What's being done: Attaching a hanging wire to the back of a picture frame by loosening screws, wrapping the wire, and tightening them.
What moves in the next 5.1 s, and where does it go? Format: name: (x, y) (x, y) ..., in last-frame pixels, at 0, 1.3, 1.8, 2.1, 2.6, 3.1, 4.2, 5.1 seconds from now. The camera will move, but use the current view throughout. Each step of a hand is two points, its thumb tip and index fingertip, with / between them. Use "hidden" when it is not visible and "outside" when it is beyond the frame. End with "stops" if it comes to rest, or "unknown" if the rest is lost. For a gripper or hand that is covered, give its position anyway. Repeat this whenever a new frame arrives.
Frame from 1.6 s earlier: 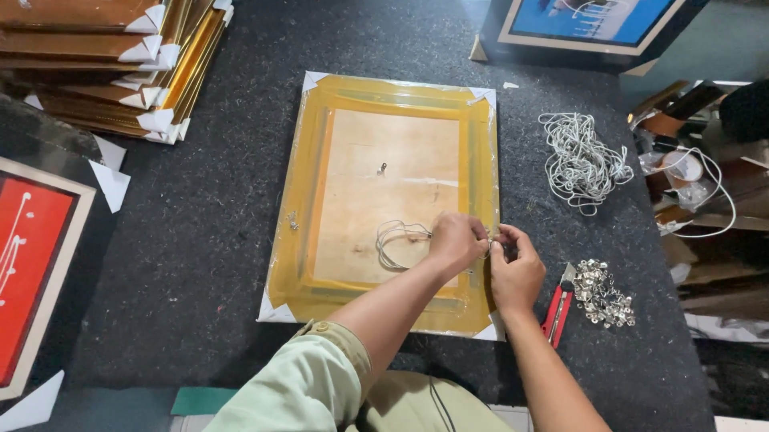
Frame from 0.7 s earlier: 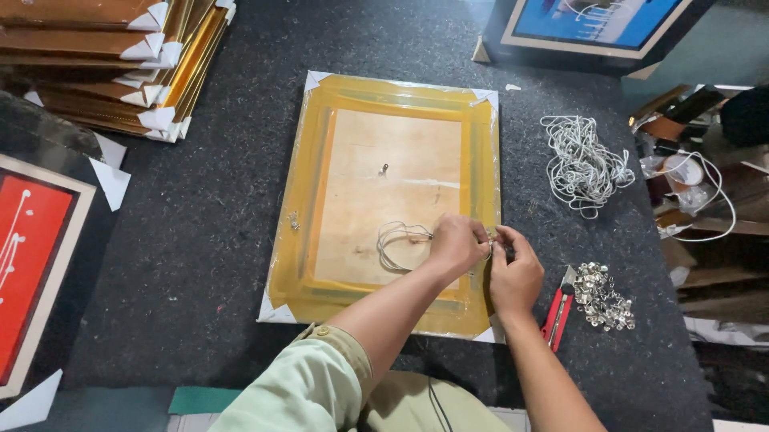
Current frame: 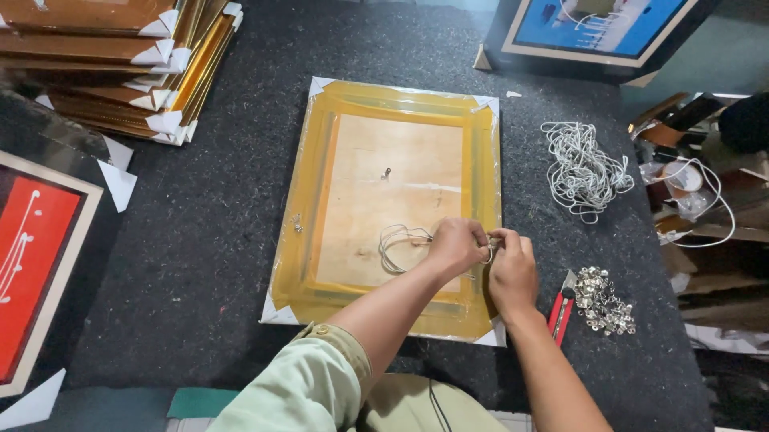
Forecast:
white hanging cord: (405, 246) (406, 245) (405, 245) (408, 245) (407, 244) (407, 244) (405, 249) (463, 247)
left hand: (486, 251)/(484, 246) (484, 249)/(486, 245) (487, 253)/(485, 244) (488, 256)/(486, 245) (486, 250)/(493, 242) (499, 251)/(504, 243) (494, 245)/(493, 244) (462, 240)/(457, 245)
right hand: (506, 250)/(495, 235) (498, 249)/(494, 242) (496, 249)/(502, 240) (518, 244)/(521, 242) (510, 250)/(509, 246) (518, 252)/(515, 247) (516, 249)/(519, 226) (492, 242)/(507, 233)

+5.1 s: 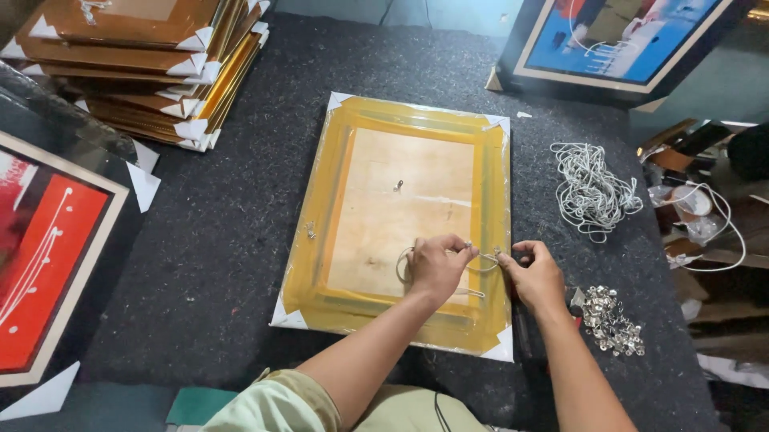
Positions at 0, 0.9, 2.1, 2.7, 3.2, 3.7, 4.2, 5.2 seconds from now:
white hanging cord: (473, 259) (433, 238) (486, 271) (470, 257) (472, 254) (465, 260) stops
left hand: (472, 252)/(467, 257) (355, 181)/(356, 191) (434, 297)/(434, 299) (459, 253)/(461, 251) (463, 248)/(463, 251) (453, 249)/(459, 257) (459, 267)/(464, 254) (461, 263)/(463, 255)
right hand: (501, 256)/(516, 249) (500, 258)/(515, 251) (518, 238)/(518, 231) (470, 260)/(473, 254) (471, 261)/(468, 256) (467, 264)/(459, 265) (474, 263)/(465, 263) (468, 265)/(464, 249)

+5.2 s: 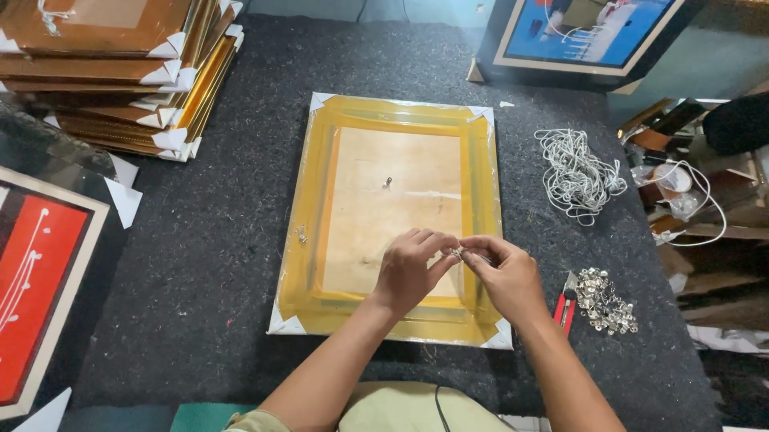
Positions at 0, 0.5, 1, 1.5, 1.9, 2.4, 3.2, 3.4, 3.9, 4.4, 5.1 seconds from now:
white hanging cord: (458, 252) (459, 250) (460, 251) (462, 251) (465, 252) (473, 247) (463, 250) (464, 249) (460, 249) (455, 248) (416, 238)
left hand: (456, 256)/(458, 248) (445, 251)/(451, 243) (448, 254)/(451, 246) (458, 266)/(456, 235) (445, 255)/(447, 235) (446, 252)/(447, 244) (452, 256)/(452, 249) (454, 258)/(451, 250) (455, 259)/(455, 257) (416, 238)/(413, 243) (313, 209)/(325, 222)
right hand: (464, 258)/(458, 242) (473, 252)/(464, 240) (469, 251)/(460, 241) (477, 247)/(467, 236) (482, 250)/(476, 238) (489, 241)/(496, 229) (467, 253)/(467, 249) (461, 257)/(461, 252) (465, 252)/(470, 239) (502, 248)/(501, 243) (495, 243)/(502, 250)

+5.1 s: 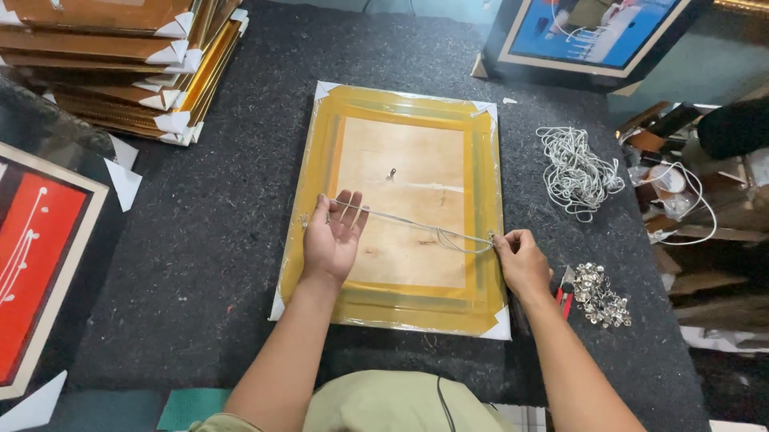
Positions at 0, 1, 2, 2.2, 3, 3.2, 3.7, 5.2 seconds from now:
white hanging cord: (421, 228) (442, 232) (420, 238) (389, 240) (405, 244) (406, 246) (402, 256) (364, 268)
left hand: (320, 197)/(331, 209) (442, 245)/(443, 228) (418, 238)/(417, 221) (450, 238)/(457, 211) (487, 245)/(475, 257) (486, 242)/(474, 253) (427, 258)/(418, 266) (269, 261)/(276, 257)
right hand: (497, 236)/(503, 243) (501, 234)/(508, 244) (498, 235)/(508, 240) (497, 234)/(507, 239) (494, 235)/(508, 236) (495, 236)/(510, 236) (496, 231)/(507, 233) (282, 238)/(276, 248)

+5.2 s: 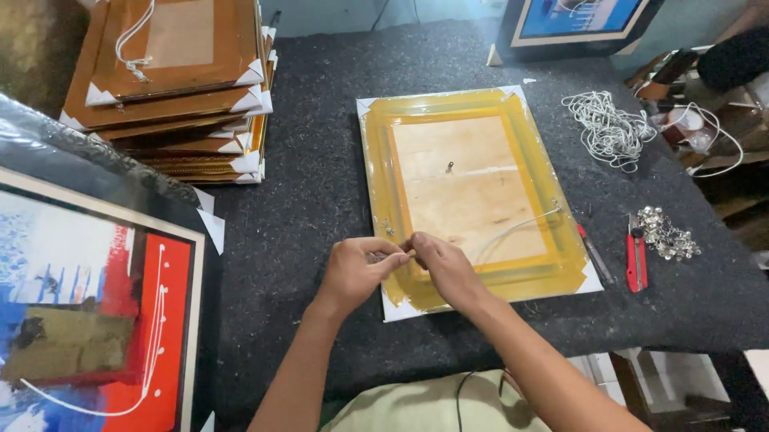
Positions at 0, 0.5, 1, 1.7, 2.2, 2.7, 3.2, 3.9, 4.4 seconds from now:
white hanging cord: (490, 245) (478, 249) (473, 249) (476, 250) (454, 276) (432, 261) (430, 263) (422, 266) (422, 263)
left hand: (406, 258)/(407, 254) (396, 248)/(396, 250) (389, 235)/(379, 229) (405, 250)/(408, 243) (386, 228)/(386, 222) (389, 236)/(393, 224) (390, 234)/(394, 224) (390, 230)/(392, 223) (392, 230)/(394, 217)
right hand: (410, 235)/(396, 249) (397, 261)/(397, 251) (399, 244)/(398, 247) (408, 265)/(412, 239) (417, 229)/(418, 226) (407, 216)/(406, 219) (409, 219)/(407, 221) (402, 227)/(403, 230) (410, 225)/(408, 213)

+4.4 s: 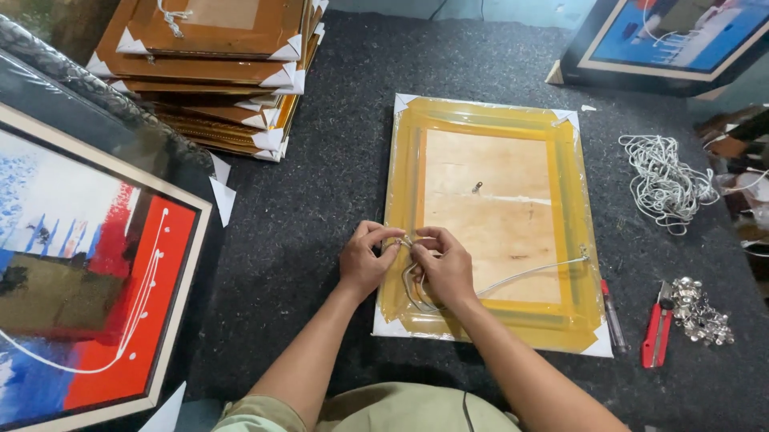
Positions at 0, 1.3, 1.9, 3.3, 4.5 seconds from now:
white hanging cord: (421, 290) (418, 294) (416, 295) (428, 304) (476, 301)
right hand: (416, 250)/(418, 235) (410, 249)/(412, 251) (408, 251)/(409, 254) (404, 266)/(400, 254) (425, 246)/(423, 244)

